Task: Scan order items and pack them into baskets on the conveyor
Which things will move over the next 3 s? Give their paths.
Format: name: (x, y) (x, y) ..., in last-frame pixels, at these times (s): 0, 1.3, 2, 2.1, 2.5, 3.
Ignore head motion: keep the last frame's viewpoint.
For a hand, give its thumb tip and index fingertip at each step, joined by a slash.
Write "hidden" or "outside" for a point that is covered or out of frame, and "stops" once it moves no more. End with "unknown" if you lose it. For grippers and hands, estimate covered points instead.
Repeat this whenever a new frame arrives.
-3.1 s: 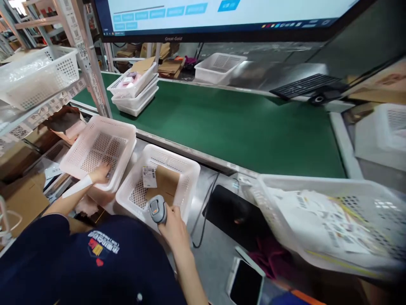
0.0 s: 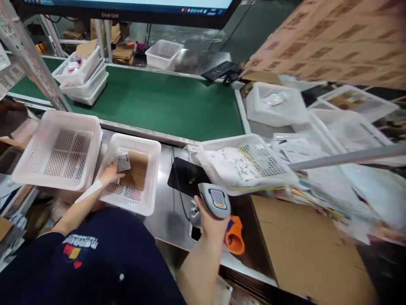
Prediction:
gray barcode scanner: (214, 201) (190, 214) (154, 215) (152, 220) stops
small white box: (123, 163) (136, 166) (128, 176) (129, 176) (132, 184) (126, 183)
left hand: (122, 175)/(117, 161) (131, 168)/(137, 167) (126, 180)/(131, 182) (127, 180)/(131, 182) (129, 188)/(134, 186) (130, 191)/(129, 174)
right hand: (193, 195)/(204, 195) (173, 208)/(182, 200) (155, 194)/(160, 185) (157, 191)/(161, 182) (144, 189)/(138, 187) (167, 187)/(165, 191)

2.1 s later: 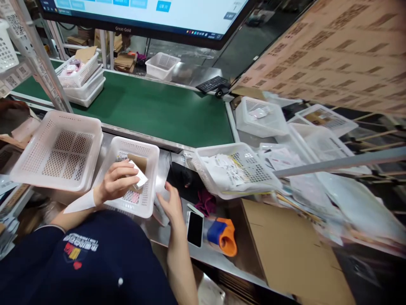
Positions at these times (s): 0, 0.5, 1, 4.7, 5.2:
gray barcode scanner: (160, 213) (160, 213) (160, 213) (167, 212) (178, 221)
left hand: (133, 180)/(138, 181) (135, 187)/(141, 185) (136, 190)/(135, 174) unknown
right hand: (157, 193)/(161, 184) (150, 188)/(146, 186) (171, 187)/(170, 190) (158, 209)/(163, 205) (157, 209)/(161, 201)

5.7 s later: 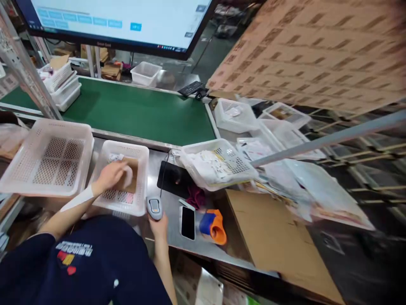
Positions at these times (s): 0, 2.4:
gray barcode scanner: (154, 208) (169, 219)
small white box: (126, 176) (142, 176)
left hand: (123, 171)/(126, 166) (112, 189)/(97, 195)

